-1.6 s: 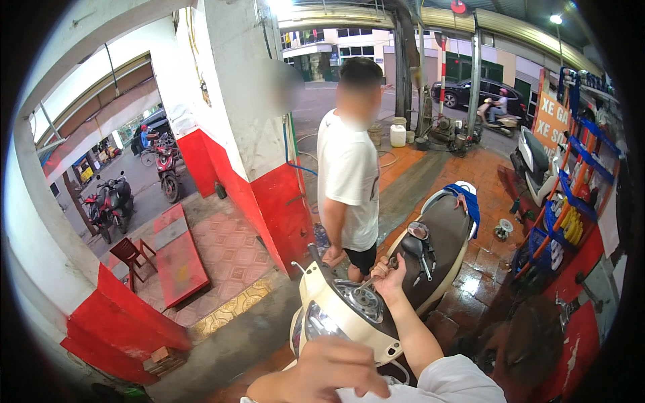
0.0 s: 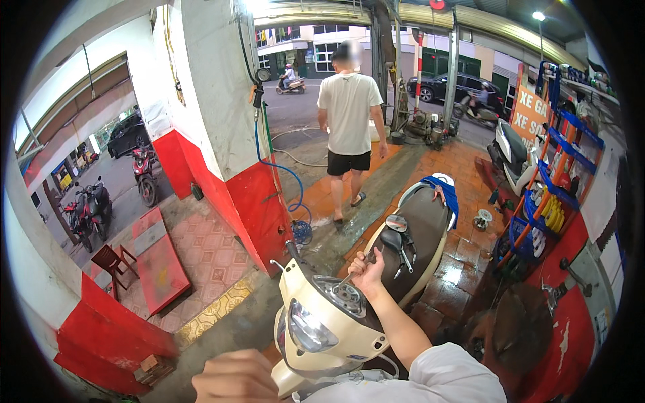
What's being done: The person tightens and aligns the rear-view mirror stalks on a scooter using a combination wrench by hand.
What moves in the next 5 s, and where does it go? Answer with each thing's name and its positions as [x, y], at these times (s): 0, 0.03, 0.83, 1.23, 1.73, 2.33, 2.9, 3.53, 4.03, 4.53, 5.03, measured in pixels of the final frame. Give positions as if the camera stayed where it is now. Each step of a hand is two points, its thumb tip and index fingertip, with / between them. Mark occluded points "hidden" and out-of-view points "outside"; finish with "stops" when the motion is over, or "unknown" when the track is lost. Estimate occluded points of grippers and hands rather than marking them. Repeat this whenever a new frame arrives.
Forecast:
large silver combination wrench: [359, 269] [359, 268] [357, 268] [355, 269] [353, 272] [356, 266] [438, 318] [476, 400] outside outside outside
left hand: outside outside/[297, 401] [324, 262]/[320, 280] [330, 266]/[338, 275] [335, 275]/[336, 278] [344, 276]/[341, 274] [423, 316]/[415, 320] [431, 341]/[425, 335] [434, 340]/[429, 331] [424, 334]/[418, 323] [428, 344]/[419, 340]
right hand: [376, 246]/[365, 258] [376, 246]/[366, 258] [376, 245]/[366, 258] [376, 246]/[365, 258] [378, 246]/[363, 258] [376, 246]/[366, 257] [455, 302]/[444, 318] [495, 386]/[480, 399] [486, 400]/outside outside outside

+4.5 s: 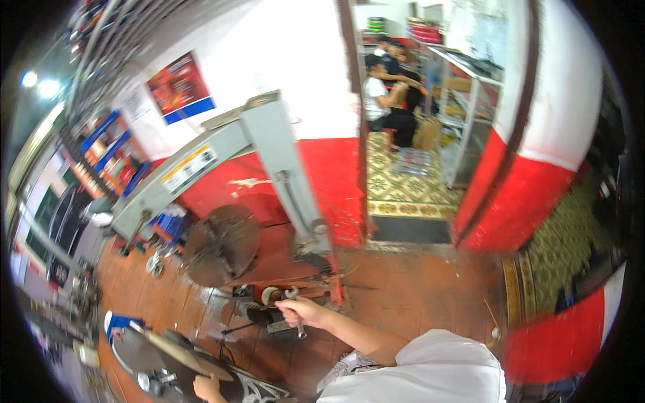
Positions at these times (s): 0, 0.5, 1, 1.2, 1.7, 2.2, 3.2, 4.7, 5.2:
large silver combination wrench: [296, 313] [283, 351] [265, 373] [262, 372] [232, 375] [179, 366] [165, 381] outside outside
black rear-view mirror with stalk: [157, 386] [157, 386] [157, 386] [157, 386] [157, 386] [157, 386] [152, 393] outside hidden
left hand: [211, 378]/[203, 383] [217, 374]/[218, 380] [222, 372]/[223, 378] [225, 369]/[225, 374] [234, 377]/[232, 378] [159, 395]/[160, 398] outside unknown
right hand: [275, 303]/[290, 312] [263, 340]/[279, 343] [246, 368]/[260, 369] [241, 367]/[252, 369] [215, 371]/[222, 374] [169, 372]/[175, 375] [165, 389]/[171, 389] outside outside

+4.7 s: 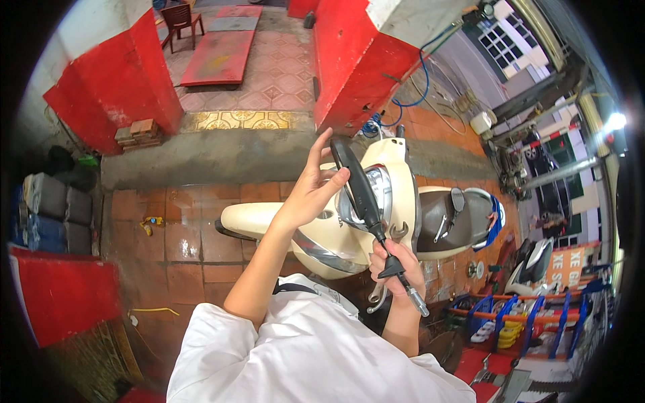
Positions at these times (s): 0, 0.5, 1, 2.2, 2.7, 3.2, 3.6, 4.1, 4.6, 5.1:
large silver combination wrench: [387, 264] [391, 258] [413, 267] [403, 269] [403, 271] [396, 276] [409, 272] [412, 272] [415, 263] [426, 252]
black rear-view mirror with stalk: [369, 212] [371, 194] [405, 212] [385, 217] [387, 215] [371, 225] [393, 214] [397, 209] [416, 200] [433, 207]
left hand: [348, 175]/[325, 132] [383, 212]/[330, 119] [395, 200]/[353, 127] [377, 183]/[339, 140] [384, 211]/[354, 148] [369, 174]/[346, 141] [389, 204]/[362, 151] [378, 199]/[356, 155] [380, 214]/[374, 190] [348, 212]/[388, 212]
right hand: [389, 238]/[383, 255] [399, 237]/[394, 256] [431, 249]/[425, 265] [409, 248]/[407, 265] [407, 248]/[406, 264] [391, 256]/[392, 272] [408, 248]/[406, 265] [412, 246]/[412, 262] [422, 229]/[417, 244] [434, 226]/[425, 239]

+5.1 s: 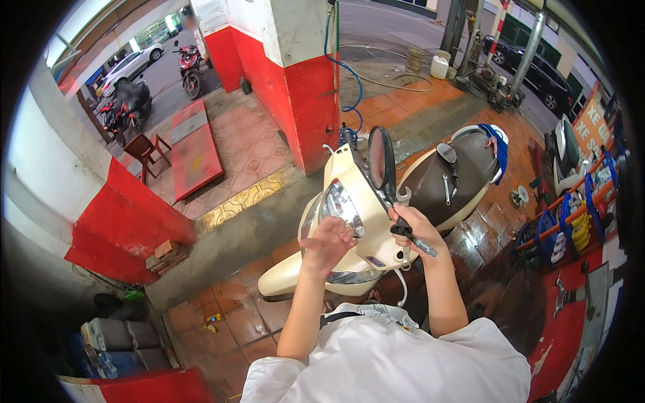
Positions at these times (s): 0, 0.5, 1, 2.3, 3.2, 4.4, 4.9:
large silver combination wrench: [405, 230] hidden hidden [355, 128] [354, 129] [361, 127] [363, 130]
black rear-view mirror with stalk: [386, 188] [411, 159] [320, 209] [310, 112] [310, 114] [335, 107] [358, 110]
left hand: [301, 240]/[339, 220] [313, 223]/[318, 236] [322, 222]/[344, 213] [319, 110]/[318, 119] [319, 111]/[319, 120] [339, 112]/[337, 119] [347, 133]/[343, 125]
right hand: [398, 204]/[397, 219] [405, 197]/[408, 205] [344, 244]/[351, 236] [352, 127]/[354, 134] [351, 130]/[354, 137] [355, 129]/[357, 133] [358, 129]/[360, 133]

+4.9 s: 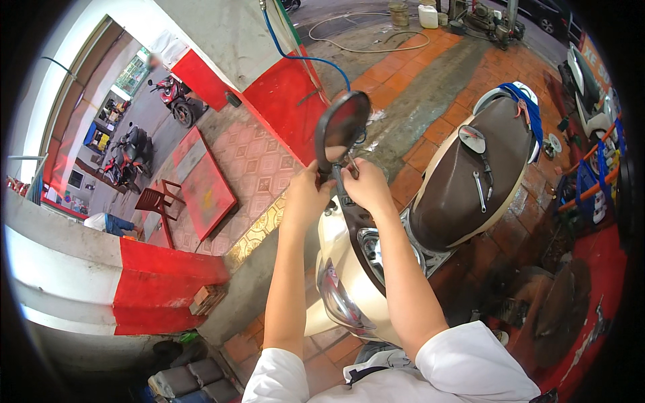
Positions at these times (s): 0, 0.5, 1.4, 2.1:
black rear-view mirror with stalk: [338, 141] [326, 222] [262, 187] [321, 145]
left hand: [330, 183]/[323, 171] [319, 210]/[322, 202] [292, 194]/[291, 189] [323, 181]/[314, 181]

